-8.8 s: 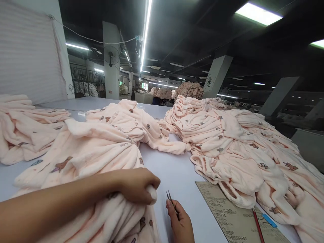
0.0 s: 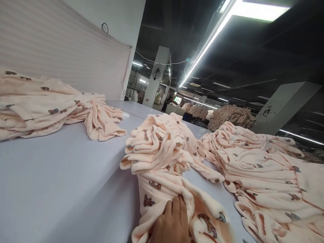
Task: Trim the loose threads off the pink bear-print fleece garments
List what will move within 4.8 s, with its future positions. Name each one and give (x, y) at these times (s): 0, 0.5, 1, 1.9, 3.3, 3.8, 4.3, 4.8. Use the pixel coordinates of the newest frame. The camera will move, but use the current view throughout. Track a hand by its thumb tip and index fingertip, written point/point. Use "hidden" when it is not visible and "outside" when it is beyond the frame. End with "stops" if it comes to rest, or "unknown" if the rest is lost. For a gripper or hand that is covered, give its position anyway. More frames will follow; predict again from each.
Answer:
green and black thread snips: hidden hidden (157, 206) (173, 215) (162, 224) (158, 232) (158, 233) (154, 241)
pink bear-print fleece garment: (175, 202) (173, 211) (180, 222) (177, 220) (174, 213) stops
left hand: (184, 222)/(182, 197) (178, 235)/(176, 199) (155, 206)/(159, 190) (153, 198)/(153, 214) (142, 211)/(144, 228) (144, 213)/(142, 234) (145, 212)/(144, 232) (149, 216)/(145, 240)

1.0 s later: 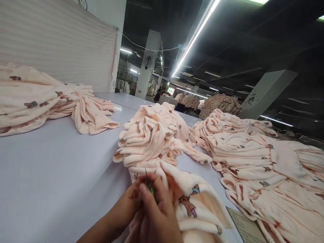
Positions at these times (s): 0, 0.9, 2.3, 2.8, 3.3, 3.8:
green and black thread snips: (150, 188) (166, 194) (157, 203) (153, 210) (153, 210) (150, 218)
pink bear-print fleece garment: (172, 199) (170, 198) (167, 192) stops
left hand: (150, 188)/(153, 174) (147, 182)/(148, 196) (137, 194)/(139, 208) (139, 196)/(138, 214) (139, 194)/(140, 212) (144, 198)/(141, 218)
right hand: (146, 184)/(144, 175) (151, 204)/(157, 197) (149, 208)/(152, 206) (147, 214)/(151, 218) (147, 212)/(152, 219) (144, 224)/(149, 221)

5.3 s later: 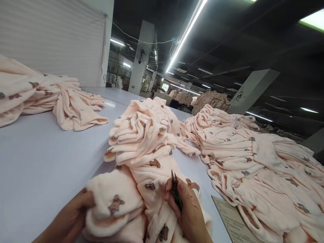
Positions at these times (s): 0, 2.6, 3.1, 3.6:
green and black thread snips: (176, 191) (180, 190) (184, 207) (162, 202)
right hand: (178, 180)/(166, 192) (181, 178)/(169, 187) (171, 210)/(173, 204) (159, 204)/(155, 198)

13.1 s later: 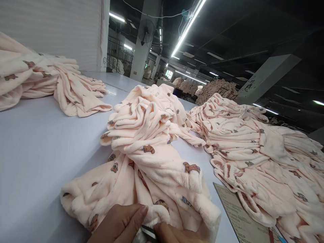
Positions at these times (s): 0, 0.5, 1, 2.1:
green and black thread snips: hidden (182, 183) (181, 188) (206, 186)

